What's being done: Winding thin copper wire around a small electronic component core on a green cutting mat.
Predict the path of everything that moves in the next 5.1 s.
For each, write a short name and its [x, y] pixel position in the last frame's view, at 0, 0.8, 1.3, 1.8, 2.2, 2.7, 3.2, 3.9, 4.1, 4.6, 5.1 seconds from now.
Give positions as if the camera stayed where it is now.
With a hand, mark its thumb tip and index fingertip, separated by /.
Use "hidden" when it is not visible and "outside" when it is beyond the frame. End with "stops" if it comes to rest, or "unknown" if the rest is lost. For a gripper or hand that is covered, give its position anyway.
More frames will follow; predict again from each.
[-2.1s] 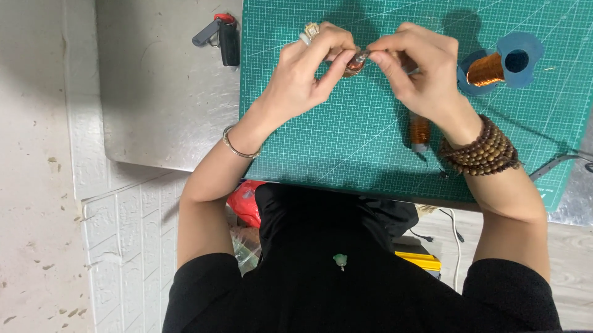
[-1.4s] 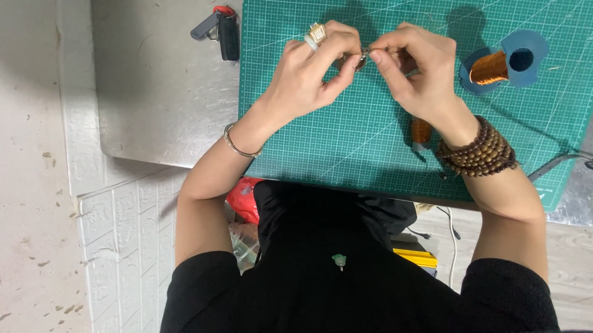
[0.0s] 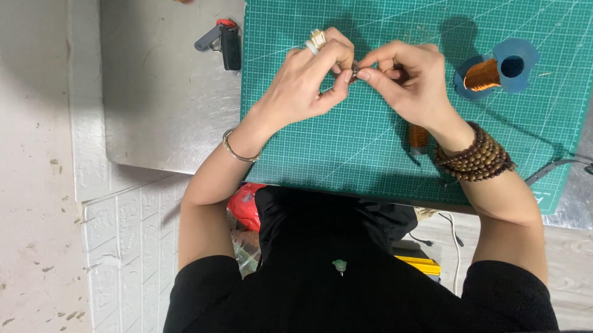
small copper-wound component with metal tip: [350, 73] [353, 59] [349, 66] [346, 59] [346, 57] [346, 58] [345, 55] [346, 58] [344, 60] stops
left hand: [349, 67]/[345, 67] [366, 62]/[374, 42] [369, 71]/[360, 54] [361, 62]/[365, 51] [360, 57]/[367, 52] [362, 58]/[357, 32] [363, 60]/[365, 38] [364, 65]/[369, 36] [365, 65]/[369, 40] [365, 68]/[370, 50] [367, 67]/[370, 46]
right hand: [359, 72]/[361, 68] [376, 45]/[376, 47] [378, 43]/[378, 48] [375, 44]/[375, 49] [372, 42]/[374, 48] [371, 40]/[373, 44] [374, 40]/[373, 37] [378, 38]/[377, 47] [378, 36]/[375, 46] [373, 48]/[371, 52] [372, 43]/[372, 52]

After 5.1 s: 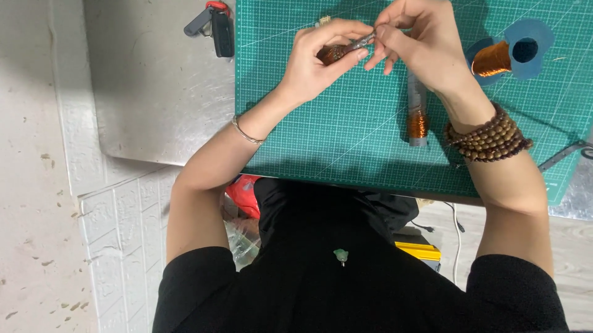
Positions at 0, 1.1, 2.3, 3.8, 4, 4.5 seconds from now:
left hand: [367, 52]/[370, 29] [362, 44]/[369, 23] [360, 46]/[367, 27] [362, 50]/[366, 42] [363, 52]/[367, 43] [364, 54]/[368, 47]
right hand: [373, 25]/[373, 35] [378, 24]/[387, 37] [370, 34]/[375, 29] [369, 33]/[373, 39] [369, 32]/[378, 40] [378, 37]/[380, 45]

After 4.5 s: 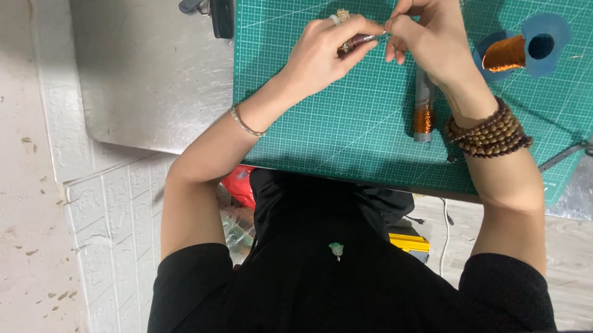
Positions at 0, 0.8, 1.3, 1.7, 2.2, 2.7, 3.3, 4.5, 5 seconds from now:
small copper-wound component with metal tip: [357, 42] [356, 43] [356, 43] [356, 43] [356, 43] [357, 42] [357, 42] [341, 35] [341, 36]
left hand: [374, 41]/[379, 34] [386, 42]/[380, 33] [385, 42]/[380, 36] [384, 43]/[375, 36] [383, 42]/[374, 37] [384, 41]/[374, 36] [384, 42]/[375, 38] [370, 25]/[377, 22] [367, 24]/[376, 19]
right hand: [389, 23]/[391, 32] [383, 25]/[385, 30] [380, 22]/[381, 35] [385, 30]/[384, 32] [385, 34]/[391, 35] [400, 16]/[396, 20] [383, 35]/[385, 30] [375, 24]/[372, 31] [377, 22]/[374, 30]

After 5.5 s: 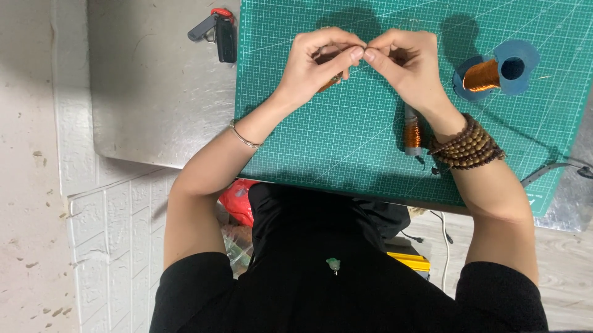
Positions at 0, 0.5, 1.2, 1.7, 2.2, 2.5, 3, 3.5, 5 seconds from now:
left hand: [359, 54]/[365, 50] [358, 56]/[364, 50] [357, 55]/[364, 51] [353, 50]/[363, 50] [355, 54]/[364, 48] [357, 49]/[365, 46] [358, 53]/[360, 44] [362, 56]/[367, 41] [354, 59]/[347, 63]

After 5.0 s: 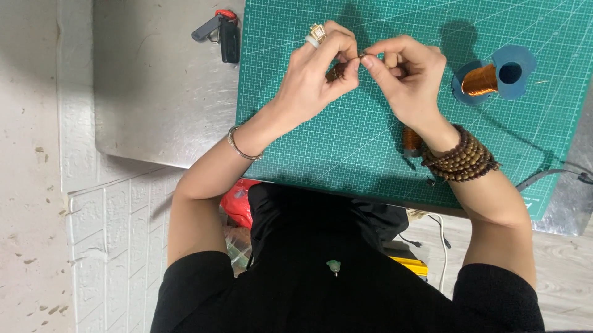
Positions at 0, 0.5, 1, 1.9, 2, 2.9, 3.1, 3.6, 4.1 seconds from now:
left hand: [356, 59]/[349, 63] [352, 58]/[347, 62] [364, 62]/[361, 55] [354, 61]/[348, 65] [355, 62]/[349, 66] [361, 59]/[361, 52] [358, 58]/[355, 59] stops

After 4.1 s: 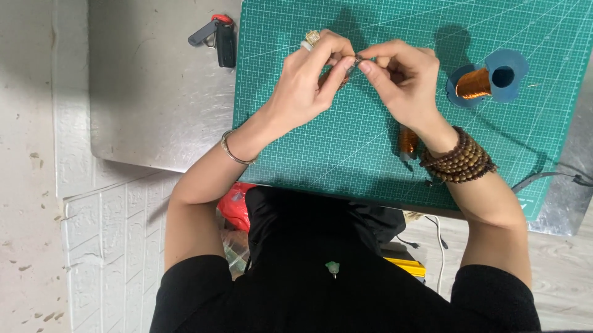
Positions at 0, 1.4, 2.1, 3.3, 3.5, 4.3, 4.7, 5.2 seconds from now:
small copper-wound component with metal tip: [344, 73] [340, 74] [346, 79] [345, 80] [346, 78] [338, 81] [336, 88] [332, 93]
left hand: [352, 59]/[351, 60] [357, 62]/[355, 60] [351, 60]/[351, 63] [356, 57]/[353, 61] [356, 56]/[355, 56] [351, 61]/[355, 82] [350, 59]/[354, 87] [353, 58]/[357, 92]

